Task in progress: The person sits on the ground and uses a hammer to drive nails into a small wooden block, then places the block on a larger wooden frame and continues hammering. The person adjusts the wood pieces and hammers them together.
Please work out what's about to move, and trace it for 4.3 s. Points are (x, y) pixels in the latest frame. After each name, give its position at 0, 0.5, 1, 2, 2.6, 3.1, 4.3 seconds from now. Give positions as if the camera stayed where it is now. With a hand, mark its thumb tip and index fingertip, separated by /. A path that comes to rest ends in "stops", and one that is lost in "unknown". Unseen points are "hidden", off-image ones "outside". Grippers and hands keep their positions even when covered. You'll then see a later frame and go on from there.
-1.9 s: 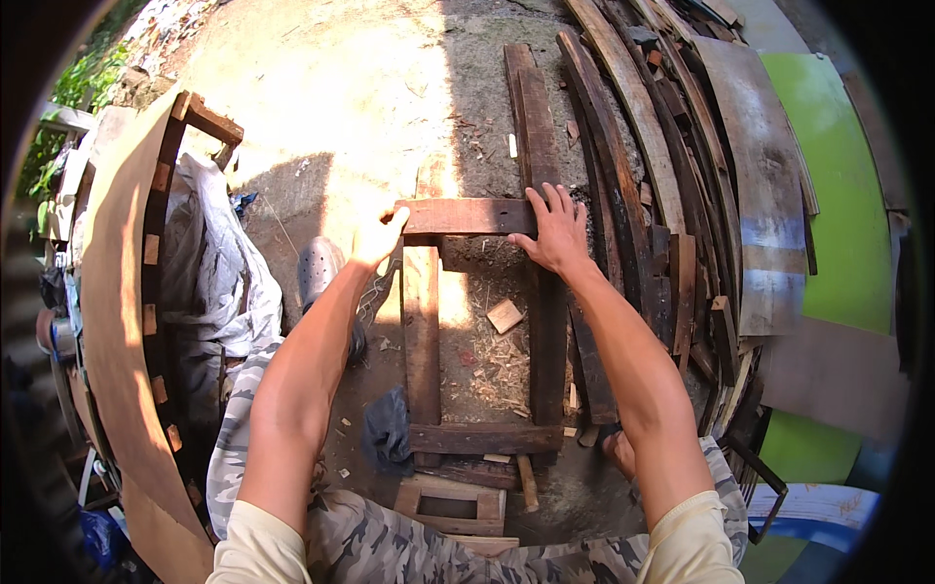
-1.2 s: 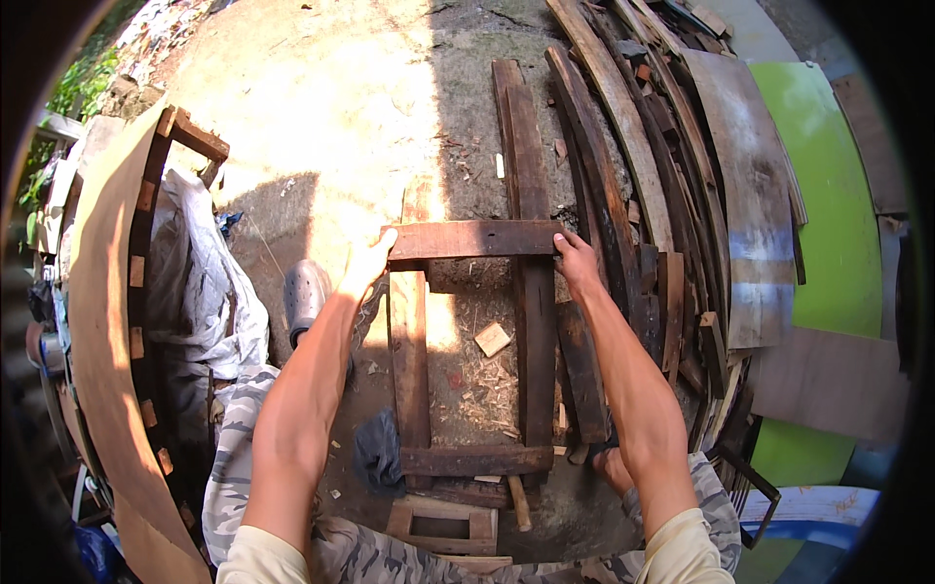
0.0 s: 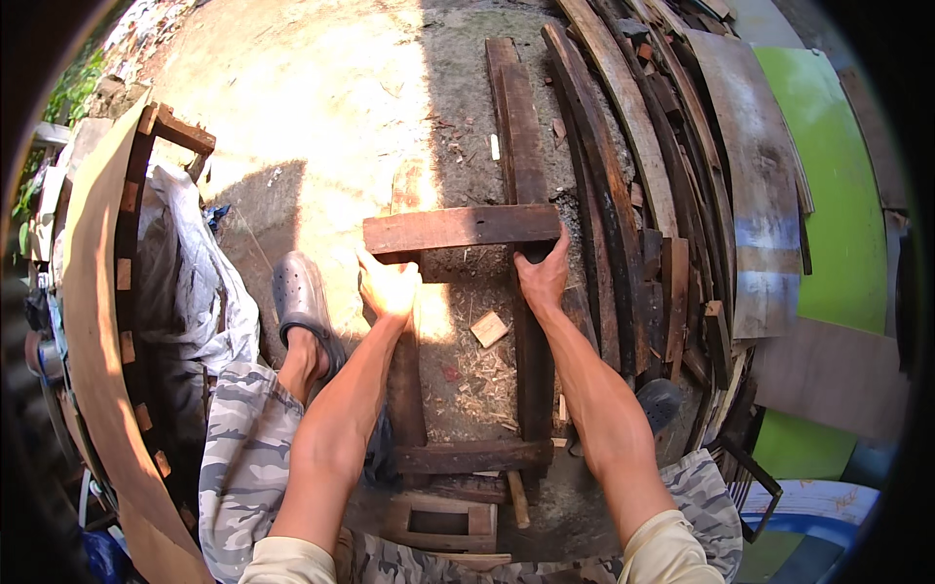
left hand: (411, 266)/(356, 244) (412, 265)/(364, 248) (408, 263)/(360, 247) (411, 262)/(363, 245) (409, 262)/(375, 248) (418, 262)/(384, 245) (461, 394)/(440, 390)
right hand: (520, 250)/(564, 221) (520, 251)/(563, 222) (519, 252)/(561, 225) (521, 250)/(563, 226) (521, 250)/(561, 226) (522, 261)/(560, 227) (595, 430)/(597, 422)

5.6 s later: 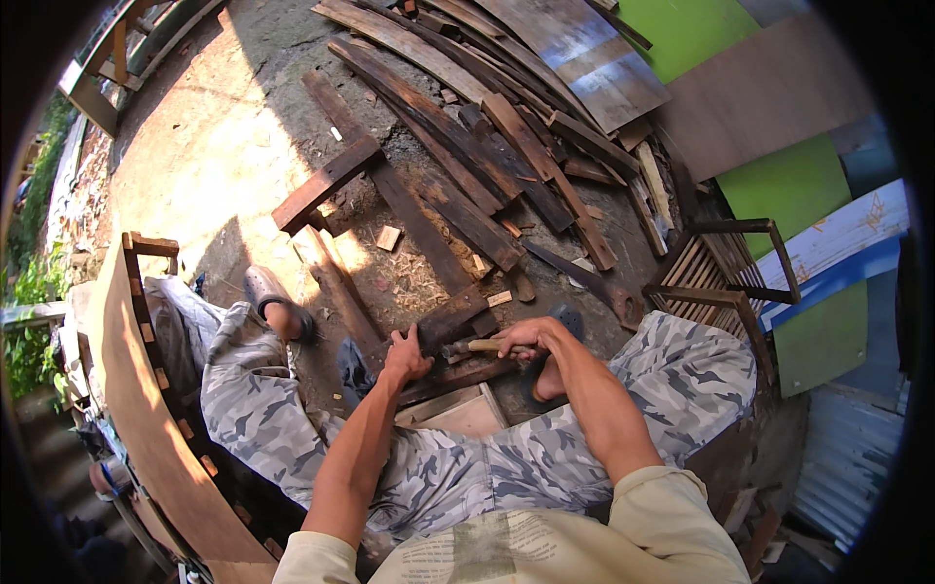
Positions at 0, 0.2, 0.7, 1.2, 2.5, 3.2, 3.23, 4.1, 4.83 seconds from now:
hammer with wooden handle: (479, 346) (480, 348) (472, 350) (455, 366) (593, 306) hidden hidden hidden hidden
left hand: (432, 361)/(411, 325) (435, 359)/(413, 325) (437, 346)/(416, 325) (426, 340)/(416, 325) (452, 333)/(422, 319) (455, 339)/(437, 327) (458, 342)/(438, 327) (415, 331)/(410, 330) (296, 201)/(288, 223)
right hand: (500, 357)/(486, 347) (499, 360)/(486, 346) (483, 371)/(469, 344) (473, 380)/(451, 362) (619, 293)/(623, 292) (469, 262)/(482, 243) (462, 264)/(474, 244) (394, 273)/(403, 264) (382, 208)/(385, 195)

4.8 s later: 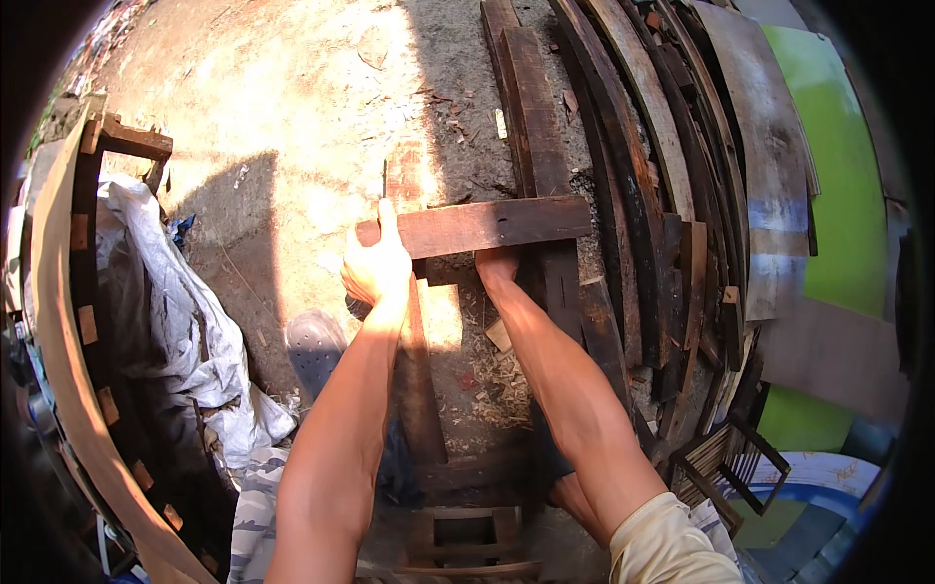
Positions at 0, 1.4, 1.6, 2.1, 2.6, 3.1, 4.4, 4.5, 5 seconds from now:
left hand: (389, 202)/(353, 217) (373, 200)/(349, 214) (372, 201)/(347, 217) (371, 202)/(346, 220) (372, 202)/(346, 221) (400, 208)/(371, 201) (387, 259)/(369, 207) (392, 264)/(371, 207) (396, 261)/(372, 207)
right hand: (475, 233)/(485, 218) (467, 223)/(472, 208) (469, 229)/(470, 217) (477, 231)/(478, 221) (469, 257)/(476, 257) (535, 277)/(537, 267) (551, 191)/(562, 187) (542, 204)/(566, 192) (514, 243)/(576, 206)

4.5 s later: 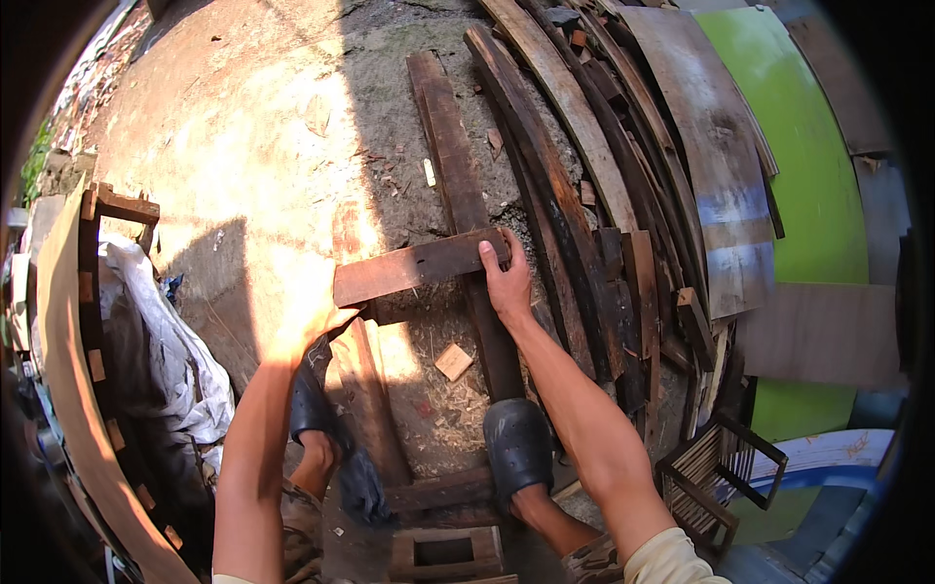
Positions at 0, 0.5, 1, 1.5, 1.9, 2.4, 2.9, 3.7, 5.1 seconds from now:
left hand: (354, 312)/(331, 263) (356, 309)/(331, 263) (353, 308)/(332, 265) (360, 310)/(329, 253) (361, 312)/(296, 293) (361, 314)/(303, 298) (364, 315)/(302, 304) (359, 279)/(358, 246) (419, 248)/(391, 251)
right hand: (477, 246)/(505, 231) (456, 285)/(514, 243) (466, 279)/(506, 245) (469, 278)/(509, 244) (470, 277)/(510, 244) (470, 277)/(508, 244) (470, 276)/(509, 245) (485, 263)/(507, 250) (449, 287)/(445, 282)

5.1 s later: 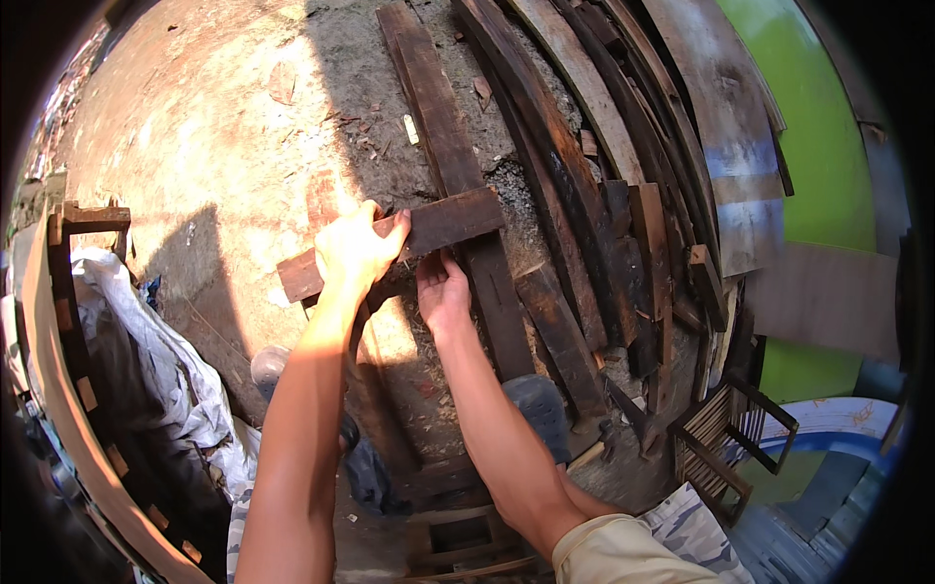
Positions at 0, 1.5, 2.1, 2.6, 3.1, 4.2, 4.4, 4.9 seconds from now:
left hand: (406, 214)/(375, 220) (405, 215)/(374, 218) (403, 215)/(373, 217) (404, 216)/(374, 218) (404, 215)/(375, 221) (405, 217)/(375, 221) (404, 217)/(385, 214) (370, 232)/(345, 234)
right hand: (443, 253)/(439, 247) (446, 232)/(434, 215) (447, 230)/(433, 218) (444, 226)/(429, 211) (463, 259)/(454, 255) (462, 262)/(455, 257) (448, 290)/(439, 292) (355, 292)/(355, 292)

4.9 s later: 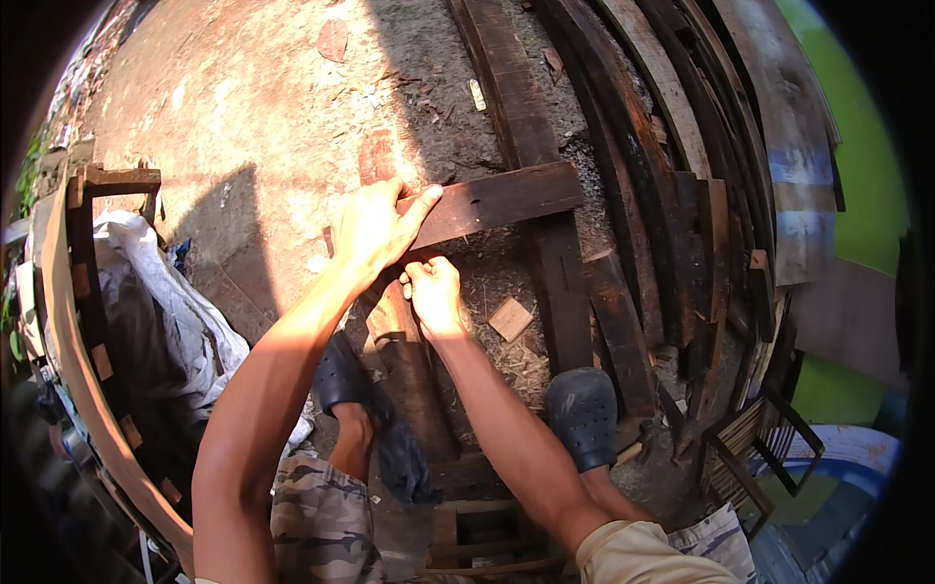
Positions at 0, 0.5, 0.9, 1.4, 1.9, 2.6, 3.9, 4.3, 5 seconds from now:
left hand: (430, 198)/(400, 200) (391, 191)/(370, 214) stops
right hand: (405, 263)/(405, 264) (411, 263)/(406, 264) (416, 247)/(410, 250) (407, 266)/(410, 276) (417, 264)/(416, 264) (419, 246)/(412, 247) (418, 250)/(412, 253) (426, 270)/(422, 268) (411, 271)/(407, 270)

